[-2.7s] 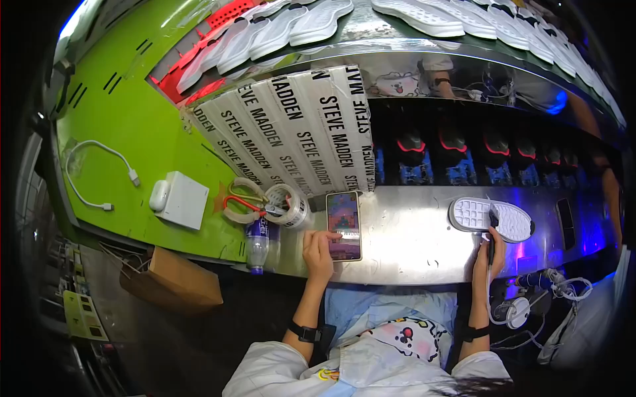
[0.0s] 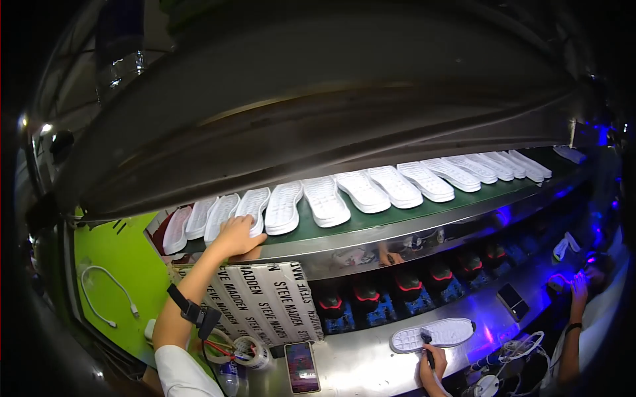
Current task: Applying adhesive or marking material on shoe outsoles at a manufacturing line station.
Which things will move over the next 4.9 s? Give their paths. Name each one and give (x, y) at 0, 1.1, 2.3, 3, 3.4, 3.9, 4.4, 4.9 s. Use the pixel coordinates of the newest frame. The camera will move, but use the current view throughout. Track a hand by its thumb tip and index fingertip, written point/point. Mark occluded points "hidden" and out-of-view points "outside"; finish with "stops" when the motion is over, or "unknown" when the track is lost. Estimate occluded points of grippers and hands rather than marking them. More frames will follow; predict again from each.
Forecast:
black glue brush with tube: (429, 352) (434, 351) (442, 347) (447, 341) (437, 343) (420, 345) (399, 346) (386, 367)
white shoe outsole: (177, 229) (177, 229) (177, 229) (177, 229) (160, 232) (219, 219) (370, 364) (363, 345)
white shoe outsole: (200, 217) (200, 217) (236, 204) (479, 161) (452, 160) stops
white shoe outsole: (252, 209) (272, 209) (296, 204) stops
white shoe outsole: (284, 207) (308, 201) (328, 194) stops
left hand: (264, 238)/(251, 223) (308, 226)/(295, 217) (242, 229)/(226, 216) (466, 168)/(451, 149) (176, 228)/(175, 221) (207, 225)/(197, 227) (343, 362)/(374, 358) (340, 347)/(371, 343)
right hand: (427, 358)/(426, 348) (428, 357)/(426, 348) (436, 351)/(436, 342) (447, 327)/(443, 322) (385, 340)/(378, 336) (342, 367)/(333, 367) (390, 364)/(388, 356) outside/(366, 392)

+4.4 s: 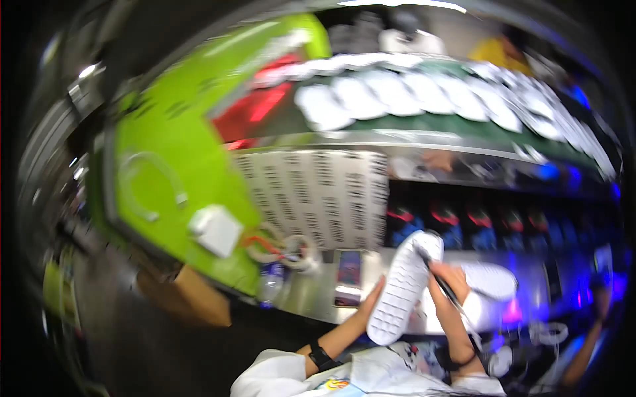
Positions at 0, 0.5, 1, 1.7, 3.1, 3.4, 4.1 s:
black glue brush with tube: (439, 278) (419, 296) (414, 323) (415, 313) (491, 290) (486, 278) (485, 280)
white shoe outsole: (404, 288) (406, 266) (427, 302) (424, 268) (431, 275) (289, 99) (296, 72)
left hand: (380, 277)/(410, 283) (383, 261)/(413, 267) (435, 278)/(441, 294) (404, 264)/(432, 263) (436, 264)/(443, 281) (318, 131)/(336, 128) (324, 86)/(303, 89)
right hand: (423, 295)/(425, 285) (393, 328)/(390, 317) (412, 328)/(401, 322) (421, 302)/(420, 294) (479, 298)/(473, 301) (507, 282)/(490, 285) (479, 288)/(484, 278)

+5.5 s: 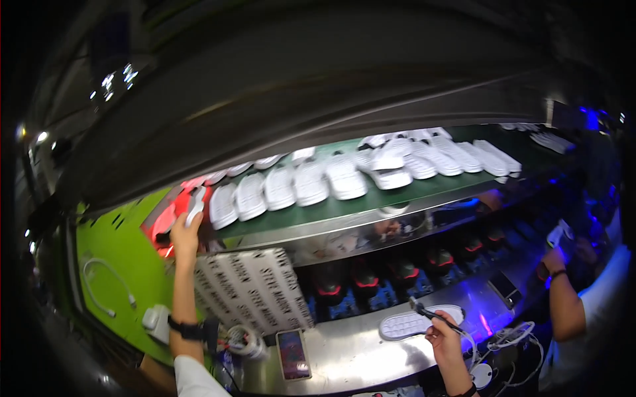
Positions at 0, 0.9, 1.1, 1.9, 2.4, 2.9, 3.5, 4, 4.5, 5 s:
black glue brush with tube: (435, 317) (432, 322) (434, 316) (359, 363) (386, 377) (358, 362) (376, 363) (405, 353) (422, 320) (422, 323)
white shoe outsole: (196, 205) (147, 226) (147, 226) hidden hidden hidden hidden hidden hidden hidden
white shoe outsole: (224, 205) (205, 209) (232, 244) (352, 322) (363, 361) (358, 325) (370, 319) (374, 340) (244, 224) (190, 206)
white shoe outsole: (250, 196) (250, 196) (250, 196) (250, 196) (250, 196) (250, 196) (250, 196) (250, 196) (250, 196) (230, 212)
left hand: (210, 218)/(205, 218) (208, 216)/(200, 216) (218, 262)/(219, 247) (329, 330)/(358, 328) (366, 342)/(377, 353) (340, 326)/(369, 314) (355, 313)/(381, 319) (382, 328)/(386, 342) (248, 235)/(267, 225) (217, 223)/(213, 214)
right hand: (437, 322)/(439, 314) (436, 324)/(435, 317) (437, 322)/(438, 312) (353, 369)/(345, 361) (389, 381)/(378, 380) (357, 364)/(352, 358) (365, 370)/(360, 373) (389, 362)/(383, 363) (438, 323)/(423, 323) (421, 333)/(421, 318)

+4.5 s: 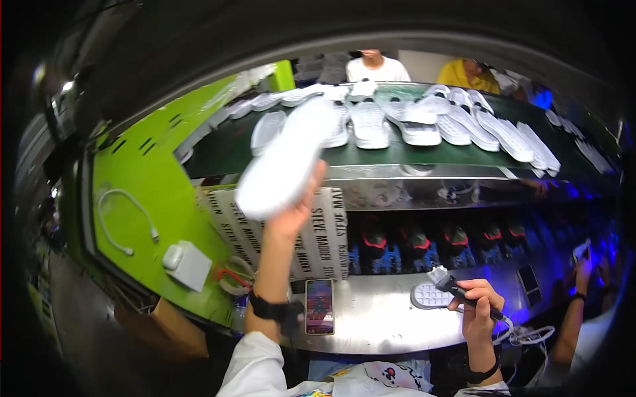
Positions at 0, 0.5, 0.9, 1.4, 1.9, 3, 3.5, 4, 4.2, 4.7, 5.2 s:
black glue brush with tube: (465, 294) (454, 296) (408, 290) (387, 334) (433, 321) (415, 322) (430, 325) (439, 305) (432, 303) (445, 299) (447, 304)
white shoe outsole: (286, 159) (221, 137) (221, 137) (221, 137) (221, 137) (221, 137) (221, 137) (221, 137) hidden hidden hidden
white shoe outsole: (267, 132) (266, 147) (387, 292) (400, 283) (393, 303) (419, 293) (408, 302) (244, 143) (212, 134) stops
white shoe outsole: (316, 129) (316, 129) (316, 129) (316, 129) (316, 129) (316, 129) (316, 129) (316, 129) (316, 129) (274, 126) (275, 124)
left hand: (288, 173)/(311, 163) (250, 158)/(245, 149) (363, 292)/(389, 291) (375, 269)/(402, 283) (398, 287)/(412, 300) (402, 282)/(419, 298) (410, 285)/(412, 302) (247, 173)/(265, 163) (252, 140)/(244, 131) (274, 148)/(266, 139) (275, 145)/(265, 130)
right hand: (481, 300)/(465, 297) (453, 306)/(455, 290) (404, 300)/(403, 290) (381, 339)/(374, 330) (430, 331)/(424, 323) (399, 324)/(393, 325) (425, 330)/(419, 327) (461, 309)/(440, 309) (447, 309)/(437, 303) (455, 297)/(445, 296) (459, 303)/(450, 299)

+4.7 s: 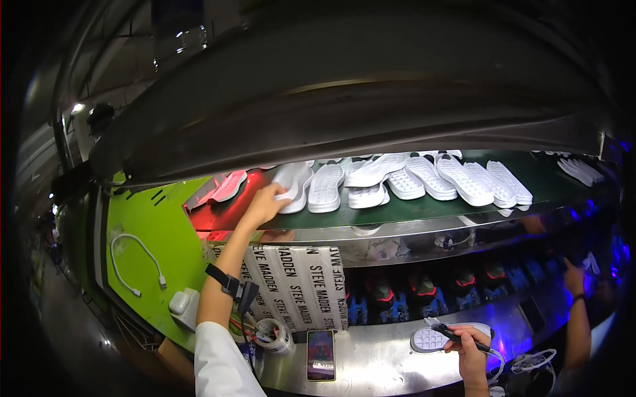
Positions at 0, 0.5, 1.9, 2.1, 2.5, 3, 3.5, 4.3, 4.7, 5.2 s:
black glue brush with tube: (456, 336) (458, 341) (479, 335) (475, 331) (468, 331) (469, 330) (478, 329) (405, 371) (414, 377) (437, 341)
white shoe outsole: (288, 183) (283, 181) (282, 170) (267, 174) (397, 153) (503, 174) stops
white shoe outsole: (298, 196) (298, 196) (295, 172) (286, 180) (413, 158) (481, 189) stops
white shoe outsole: (326, 187) (326, 187) (326, 187) (326, 187) (326, 187) (326, 187) (299, 206) (391, 331) (410, 366) (410, 341)
left hand: (287, 203)/(279, 194) (288, 200)/(277, 185) (283, 197)/(287, 182) (273, 203)/(267, 184) (407, 167)/(413, 146) (431, 147)/(430, 143) (283, 221)/(282, 208) (373, 332)/(400, 334) (412, 348)/(417, 359) (391, 334)/(421, 331)
right hand: (465, 334)/(456, 334) (469, 339)/(461, 337) (489, 332)/(481, 330) (485, 329)/(475, 328) (476, 328)/(467, 327) (563, 276)/(560, 269) (479, 331)/(479, 321) (394, 381)/(388, 371) (407, 387)/(397, 384) (423, 352)/(422, 343)

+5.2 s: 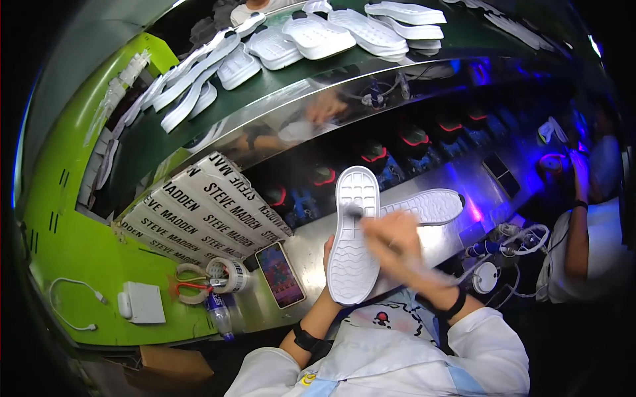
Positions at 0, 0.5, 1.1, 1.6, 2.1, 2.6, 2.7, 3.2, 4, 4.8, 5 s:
black glue brush with tube: (380, 234) (356, 275) (381, 275) (411, 268) (426, 228) (425, 225) (388, 261) (345, 289) (387, 247) (363, 257) (376, 266)
white shoe outsole: (197, 71) (197, 71) (197, 71) (197, 71) (185, 85) (221, 190) (258, 226) (334, 233) (352, 235) (349, 205) (365, 218)
white shoe outsole: (354, 234) (335, 214) (370, 244) (338, 222) (121, 148) stops
left hand: (327, 233)/(362, 219) (314, 215)/(351, 203) (362, 229)/(370, 237) (293, 214)/(316, 209) (162, 111)/(155, 109) (222, 223)/(223, 188) (259, 256)/(276, 217) (309, 241)/(339, 235) (329, 222)/(361, 219) (321, 207)/(365, 203) (340, 209)/(374, 216)
right hand: (365, 251)/(360, 240) (348, 270)/(342, 272) (369, 283)/(363, 283) (423, 256)/(410, 258) (431, 235)/(426, 222) (423, 245)/(419, 225) (391, 272)/(383, 257) (343, 292)/(334, 283) (386, 265)/(377, 255) (355, 257)/(349, 265) (361, 275)/(353, 274)

